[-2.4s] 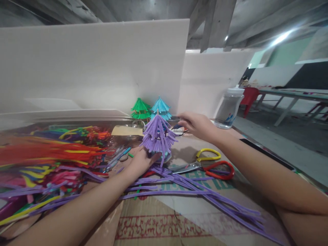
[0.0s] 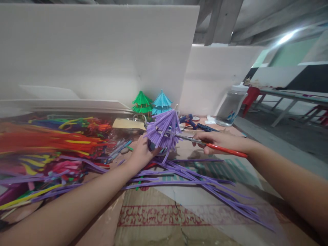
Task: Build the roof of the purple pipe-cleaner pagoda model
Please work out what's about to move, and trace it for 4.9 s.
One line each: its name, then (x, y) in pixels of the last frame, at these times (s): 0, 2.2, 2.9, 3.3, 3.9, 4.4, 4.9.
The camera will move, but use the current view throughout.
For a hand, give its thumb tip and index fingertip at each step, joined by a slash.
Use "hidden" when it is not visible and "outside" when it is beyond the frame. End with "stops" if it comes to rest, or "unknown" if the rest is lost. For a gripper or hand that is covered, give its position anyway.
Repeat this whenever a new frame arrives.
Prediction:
purple pipe-cleaner pagoda model: (165, 131) (160, 129) (160, 128) (159, 126) (158, 123) stops
scissors with red and yellow handles: (208, 144) (204, 156) (210, 151) stops
short purple pipe-cleaner piece: (166, 156) hidden hidden hidden (173, 154) (171, 153) (171, 151)
right hand: (200, 153)/(197, 148) (197, 150)/(193, 151) (161, 169)/(160, 169) (182, 158)/(179, 158) (180, 152)/(180, 154) (179, 153)/(177, 154) (178, 153)/(174, 154)

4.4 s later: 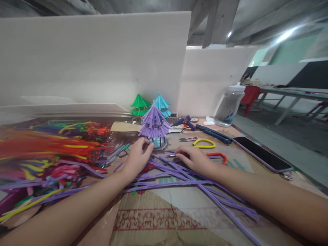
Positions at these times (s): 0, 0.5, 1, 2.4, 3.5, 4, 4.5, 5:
left hand: (153, 144)/(151, 148) (165, 158)/(163, 154) (164, 157)/(163, 155) (165, 156)/(162, 158) (164, 156)/(161, 159) (162, 153)/(160, 157) (159, 149)/(158, 154) (151, 145)/(146, 141)
right hand: (177, 155)/(175, 156) (176, 155)/(172, 156) (174, 157)/(171, 159) (177, 154)/(175, 155) (175, 160)/(173, 161) (174, 162)/(174, 162) (175, 161)/(174, 162) (177, 156)/(177, 158)

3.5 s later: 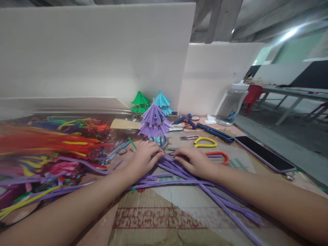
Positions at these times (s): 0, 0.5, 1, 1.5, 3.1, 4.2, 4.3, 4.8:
purple pipe-cleaner pagoda model: (155, 122) (155, 122) (155, 122) (156, 123) (161, 130) stops
blue hot glue gun: (184, 120) (184, 120) (184, 120) (184, 120) (184, 120) (185, 120) (185, 119) (198, 104)
short purple pipe-cleaner piece: (169, 157) (168, 155) (168, 152) (171, 148) (178, 128) (185, 160) stops
left hand: (165, 154)/(162, 158) (163, 151)/(160, 155) (160, 147)/(158, 152) (152, 143)/(147, 139) (153, 145)/(155, 147) (153, 143)/(153, 141) (153, 143)/(154, 144) (153, 144)/(156, 141)
right hand: (176, 158)/(173, 159) (174, 160)/(174, 160) (176, 160)/(175, 160) (178, 155)/(178, 156) (179, 129)/(187, 138) (188, 125)/(188, 122) (186, 126)/(187, 124) (192, 110)/(191, 111)

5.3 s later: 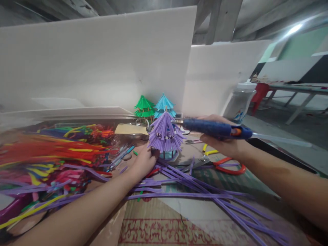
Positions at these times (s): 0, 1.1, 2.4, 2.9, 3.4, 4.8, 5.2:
blue hot glue gun: (218, 129) (203, 140) (200, 127) (198, 128) (199, 128) hidden (199, 128)
right hand: (198, 135)/(195, 130) (193, 147)/(186, 139) (187, 135)/(193, 135) (185, 137)/(190, 135) (185, 137)/(194, 136) unknown

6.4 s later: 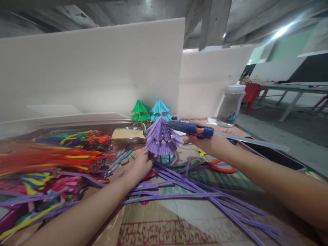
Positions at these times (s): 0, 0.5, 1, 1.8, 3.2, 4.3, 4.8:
blue hot glue gun: (192, 129) (194, 129) (192, 131) (191, 134) (199, 126) (195, 129) (193, 132)
left hand: (155, 154)/(158, 156) (156, 154)/(159, 153) (156, 154)/(160, 152) (156, 154)/(159, 153) (162, 157)/(160, 149) (157, 153)/(156, 140) (157, 153)/(155, 141)
right hand: (181, 137)/(185, 134) (182, 138)/(182, 131) (181, 141)/(185, 133) (183, 144)/(182, 134) (191, 136)/(188, 129) (186, 137)/(185, 132) (184, 141)/(182, 130)

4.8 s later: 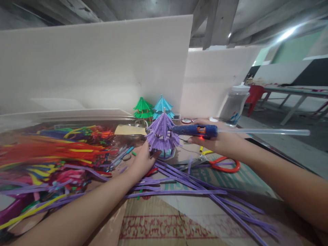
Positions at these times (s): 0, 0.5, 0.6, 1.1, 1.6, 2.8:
blue hot glue gun: (196, 131) (195, 132) (194, 132) (195, 133) (195, 133) (200, 116)
left hand: (159, 150)/(158, 138) (159, 150)/(158, 139) (159, 150)/(158, 139) (159, 150)/(158, 139) (159, 150)/(158, 140) (156, 149)/(160, 147)
right hand: (188, 139)/(185, 128) (186, 140)/(185, 131) (187, 141)/(185, 131) (187, 141)/(187, 131) (187, 141)/(187, 132) (195, 121)/(194, 121)

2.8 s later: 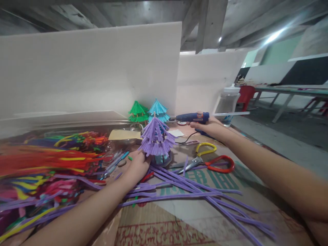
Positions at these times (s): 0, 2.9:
blue hot glue gun: (194, 118) (184, 126)
short purple pipe-cleaner piece: (185, 166) (187, 138)
right hand: (189, 123)/(189, 123) (188, 144)/(187, 143)

